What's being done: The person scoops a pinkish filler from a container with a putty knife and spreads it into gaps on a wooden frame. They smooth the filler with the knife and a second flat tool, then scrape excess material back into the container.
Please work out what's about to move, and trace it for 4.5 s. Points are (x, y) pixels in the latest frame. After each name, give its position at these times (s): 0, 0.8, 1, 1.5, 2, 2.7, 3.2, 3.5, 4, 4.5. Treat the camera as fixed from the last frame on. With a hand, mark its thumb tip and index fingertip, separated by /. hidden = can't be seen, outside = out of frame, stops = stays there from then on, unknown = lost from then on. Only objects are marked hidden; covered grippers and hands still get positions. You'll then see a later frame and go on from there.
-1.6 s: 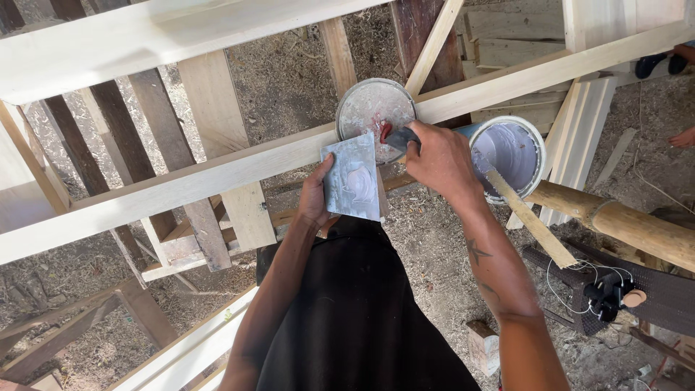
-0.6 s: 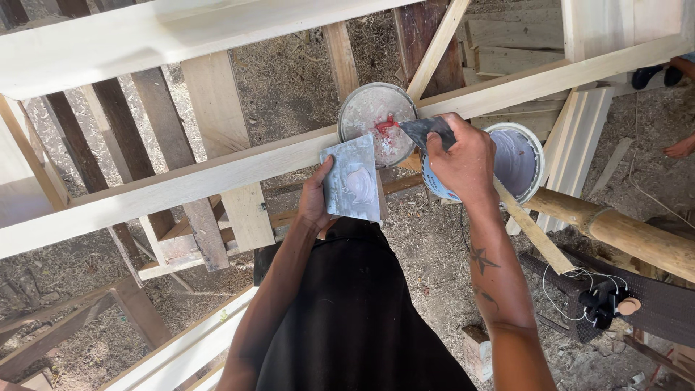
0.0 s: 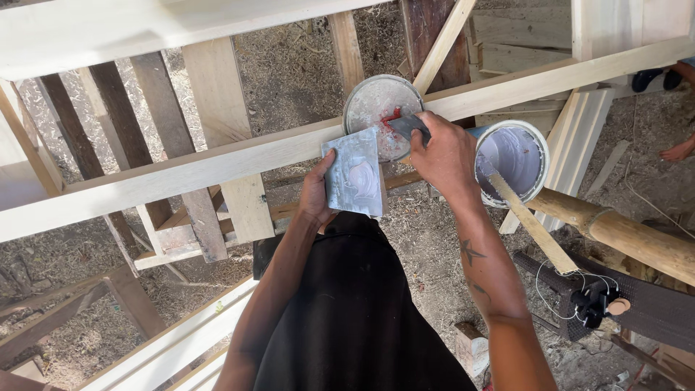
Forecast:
large flat metal mixing plate: (353, 174) (328, 175) (343, 168) (336, 155) (337, 156) (306, 142) (327, 144) (317, 138) (319, 141) (313, 140)
small dark metal scraper blade: (408, 128) (411, 151) (407, 166) (403, 161) (376, 174) (351, 151) (355, 143) (349, 162) (353, 136) (345, 161)
left hand: (331, 152)/(352, 153) (303, 160)/(324, 164) (318, 154)/(339, 162) (316, 143)/(333, 156) (317, 135)/(330, 138) (287, 127)/(301, 135) (306, 124)/(320, 128) (299, 121)/(312, 131) (298, 121)/(313, 124) (292, 119)/(310, 131)
right hand: (415, 133)/(416, 120) (418, 158)/(403, 142) (416, 201)/(384, 186) (405, 199)/(369, 185) (402, 194)/(355, 177) (379, 180)/(332, 152) (388, 163)/(341, 153) (382, 161)/(338, 145) (385, 158)/(336, 145) (376, 150)/(339, 142)

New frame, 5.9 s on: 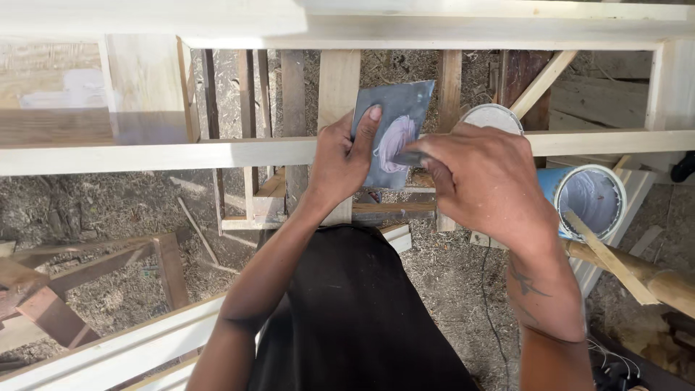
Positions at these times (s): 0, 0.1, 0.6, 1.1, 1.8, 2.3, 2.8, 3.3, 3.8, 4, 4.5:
large flat metal mixing plate: (391, 135) (381, 134) (389, 131) (371, 127) (373, 129) (360, 137) (370, 158) (363, 162) (374, 191) (377, 190) (386, 163)
small dark metal scraper blade: (415, 157) (428, 131) (409, 155) (427, 126) (402, 138) (437, 142) (454, 158) (449, 205) (446, 178) (439, 191) (480, 178)
left hand: (373, 111)/(382, 125) (372, 112)/(381, 124) (370, 108)/(380, 119) (363, 108)/(371, 125) (360, 105)/(364, 128) (345, 109)/(359, 124) (350, 114)/(374, 126) (347, 118)/(371, 130) (366, 140)/(385, 160) (364, 139)/(381, 158) (367, 129)/(381, 145)
right hand: (446, 152)/(424, 136) (439, 147)/(418, 129) (443, 153)/(417, 139) (438, 143)/(417, 127) (426, 150)/(407, 138) (447, 149)/(421, 137) (427, 191)/(417, 186) (464, 205)/(465, 194) (459, 167)/(461, 139) (450, 183)/(451, 163) (484, 188)/(495, 181)

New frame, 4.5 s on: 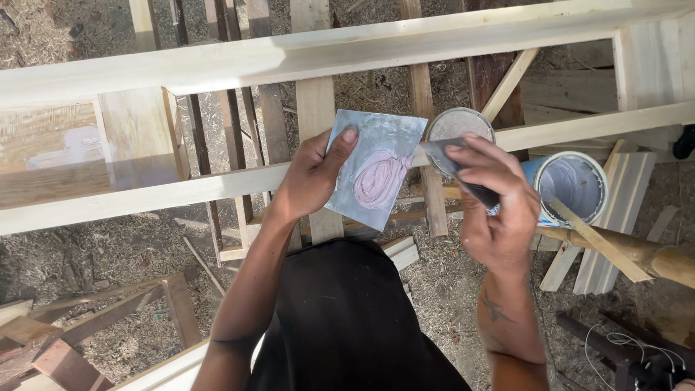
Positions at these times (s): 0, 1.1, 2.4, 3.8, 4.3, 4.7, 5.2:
large flat metal mixing plate: (371, 166) (399, 121) (258, 101) outside outside outside (4, 28)
small dark metal scraper blade: (456, 168) (416, 181) (362, 127) (141, 107) (150, 99) (169, 105) (115, 113)
left hand: (350, 135)/(366, 151) (375, 104)/(385, 119) (208, 95)/(238, 88) outside outside outside outside/(8, 13)
right hand: (462, 178)/(469, 168) (418, 203)/(390, 187) (367, 150)/(339, 136) (139, 101)/(147, 92) (153, 101)/(161, 90) (159, 111)/(167, 88) (114, 123)/(118, 101)

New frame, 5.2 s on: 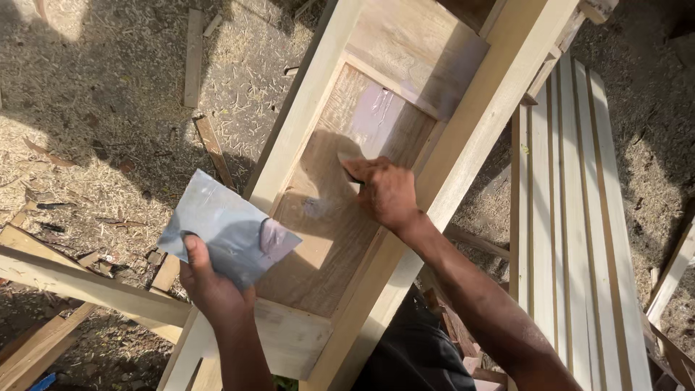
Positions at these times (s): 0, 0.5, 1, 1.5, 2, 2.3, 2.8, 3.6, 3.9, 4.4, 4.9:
large flat metal mixing plate: (226, 228) (366, 84) (336, 65) (317, 74) (314, 73) (310, 71) (326, 68) (313, 71) (315, 71) (320, 67) (323, 70)
small dark metal scraper blade: (358, 169) (465, 148) (469, 112) (433, 86) (430, 105) (403, 149) (412, 112) (419, 80) (430, 107) (409, 152) (409, 85)
left hand: (187, 243)/(197, 221) (347, 90)/(354, 112) (304, 71)/(296, 54) (275, 72)/(277, 60) (272, 72)/(281, 62) (271, 69)/(288, 62) (299, 74)/(317, 81) (276, 71)/(295, 72) (275, 71)/(292, 68) (284, 70)/(305, 70) (293, 75)/(310, 72)
right hand: (370, 177)/(347, 160) (462, 180)/(448, 161) (479, 117)/(468, 108) (447, 95)/(434, 78) (425, 128)/(408, 104) (412, 161)/(391, 145) (433, 141)/(391, 120) (441, 98)/(425, 82) (419, 133)/(412, 99) (407, 171)/(391, 143) (421, 105)/(408, 76)

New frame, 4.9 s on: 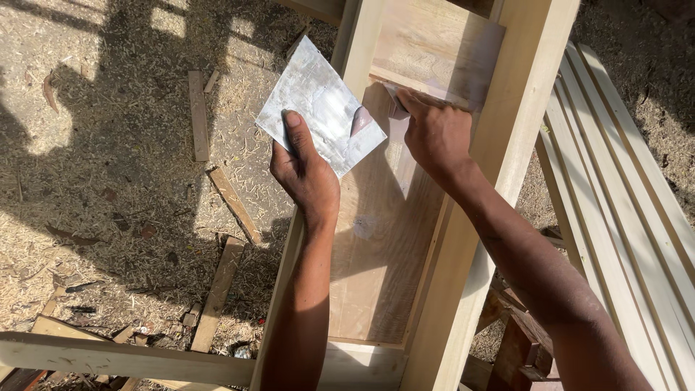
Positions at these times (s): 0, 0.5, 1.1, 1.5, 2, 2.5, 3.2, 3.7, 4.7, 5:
large flat metal mixing plate: (319, 109) (315, 110) (317, 109) (332, 107) (324, 113) (324, 113) (325, 114) stops
small dark metal scraper blade: (403, 100) (409, 132) (423, 146) (407, 135) (410, 130) (428, 108) (409, 184) (414, 106) (409, 111) (406, 155)
left hand: (292, 120)/(307, 111) (283, 118)/(305, 117) (288, 118)/(305, 117) (314, 121)/(332, 131) (297, 126)/(316, 127) (292, 127)/(303, 113) (294, 125)/(310, 117) (293, 127)/(306, 116) (297, 127)/(315, 122) (295, 129)/(313, 122)
right hand: (419, 116)/(400, 92) (407, 162)/(388, 131) (447, 167)/(409, 150) (443, 163)/(394, 145) (448, 144)/(425, 130) (434, 129)/(413, 102) (419, 200)/(396, 176) (433, 120)/(420, 99) (435, 125)/(412, 110) (427, 166)/(402, 153)

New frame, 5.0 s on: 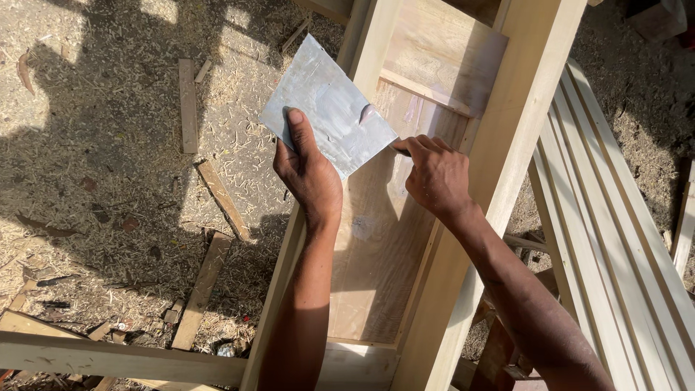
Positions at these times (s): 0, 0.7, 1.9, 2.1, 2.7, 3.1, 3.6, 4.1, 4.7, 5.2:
large flat metal mixing plate: (326, 108) (327, 107) (330, 113) (332, 114) (323, 116) (325, 115) (323, 119) (322, 117) (329, 97) (316, 190)
small dark metal scraper blade: (404, 149) (457, 174) (462, 153) (455, 160) (435, 141) (432, 105) (431, 125) (426, 136) (411, 179) (480, 290)
left hand: (294, 117)/(312, 109) (295, 121)/(307, 112) (292, 126)/(302, 104) (304, 124)/(321, 143) (287, 132)/(299, 118) (288, 134)/(298, 116) (284, 135)/(292, 115) (285, 133)/(295, 115) (292, 114)/(304, 98) (281, 204)/(283, 174)
right hand: (424, 161)/(400, 146) (464, 188)/(463, 166) (462, 164)/(453, 141) (453, 176)/(435, 173) (461, 152)/(444, 138) (455, 111)/(437, 97) (425, 155)/(413, 123) (421, 163)/(406, 135) (423, 202)/(402, 176) (488, 291)/(483, 279)

